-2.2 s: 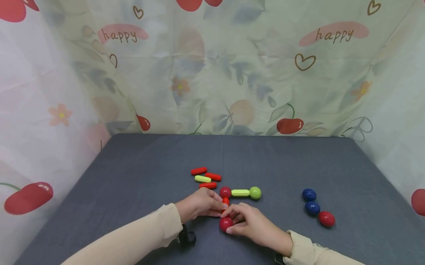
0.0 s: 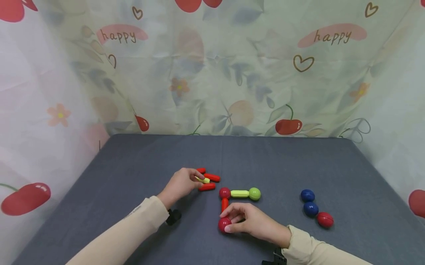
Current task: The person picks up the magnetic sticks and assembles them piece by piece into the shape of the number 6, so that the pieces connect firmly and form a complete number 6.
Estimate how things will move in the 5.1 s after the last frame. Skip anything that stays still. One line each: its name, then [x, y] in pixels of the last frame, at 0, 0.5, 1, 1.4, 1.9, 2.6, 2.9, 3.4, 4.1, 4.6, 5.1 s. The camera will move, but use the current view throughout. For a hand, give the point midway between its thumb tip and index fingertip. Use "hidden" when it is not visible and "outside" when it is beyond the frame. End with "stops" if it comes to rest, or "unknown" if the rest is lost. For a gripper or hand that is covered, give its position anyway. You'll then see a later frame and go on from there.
red magnetic stick: [207, 187] [209, 187] [211, 189] [210, 187] [213, 196] [210, 221] [212, 240] [220, 247] [223, 245] stops
left hand: [205, 181] [210, 184] [211, 187] [210, 186] [214, 196] [212, 217] [215, 233] [222, 240] [224, 238] stops

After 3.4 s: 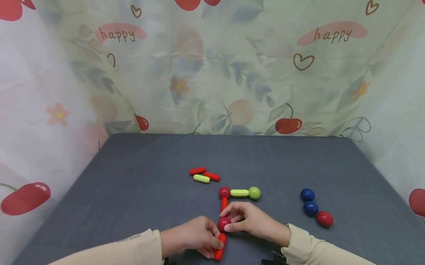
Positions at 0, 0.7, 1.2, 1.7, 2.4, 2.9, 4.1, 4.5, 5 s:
right hand: [223, 218] [222, 218] [222, 218] [222, 218] [247, 207] [286, 192] [315, 208] [313, 210] [313, 212]

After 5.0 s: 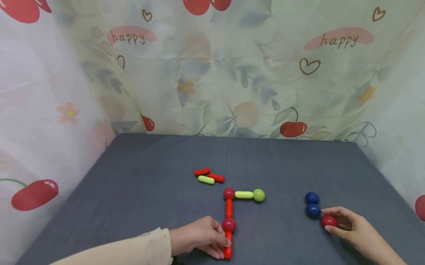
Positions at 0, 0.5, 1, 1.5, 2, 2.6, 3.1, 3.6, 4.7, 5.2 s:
red magnetic ball: [229, 225] [229, 225] [229, 225] [229, 225] [230, 222] [231, 218] stops
red magnetic stick: [228, 246] [228, 245] [228, 246] [229, 246] [229, 241] [230, 234] stops
red magnetic ball: [329, 223] [328, 218] [291, 222] [254, 241] [238, 254] [233, 256] [229, 256] stops
left hand: [229, 239] [229, 239] [229, 239] [229, 238] [230, 234] [231, 228] [230, 228] [231, 228] [204, 177] [207, 181]
right hand: [317, 215] [316, 209] [284, 215] [250, 234] [235, 246] [230, 248] stops

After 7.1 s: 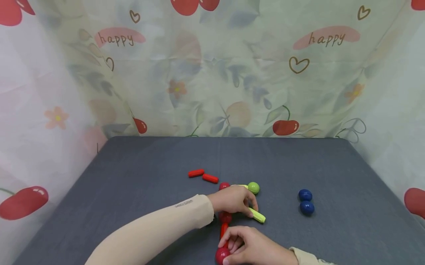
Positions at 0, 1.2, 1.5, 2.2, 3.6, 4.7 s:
left hand: [254, 211] [252, 206] [242, 196] [229, 208] stops

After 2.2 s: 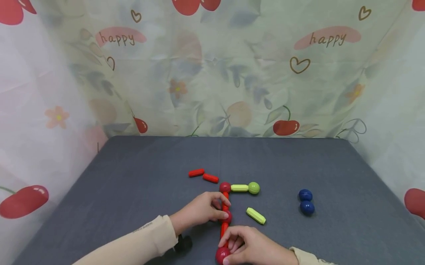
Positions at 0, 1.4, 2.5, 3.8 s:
yellow-green magnetic stick: [256, 216] [256, 216] [255, 215] [241, 216]

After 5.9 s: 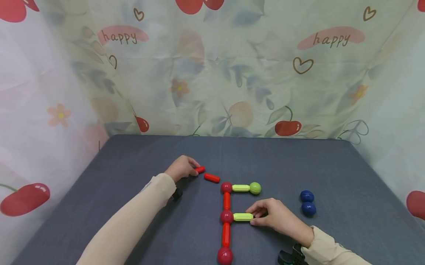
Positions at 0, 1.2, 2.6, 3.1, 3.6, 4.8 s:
red magnetic stick: [198, 171] [255, 247] [255, 257] stops
left hand: [199, 170] [254, 243] [240, 204] [230, 210] stops

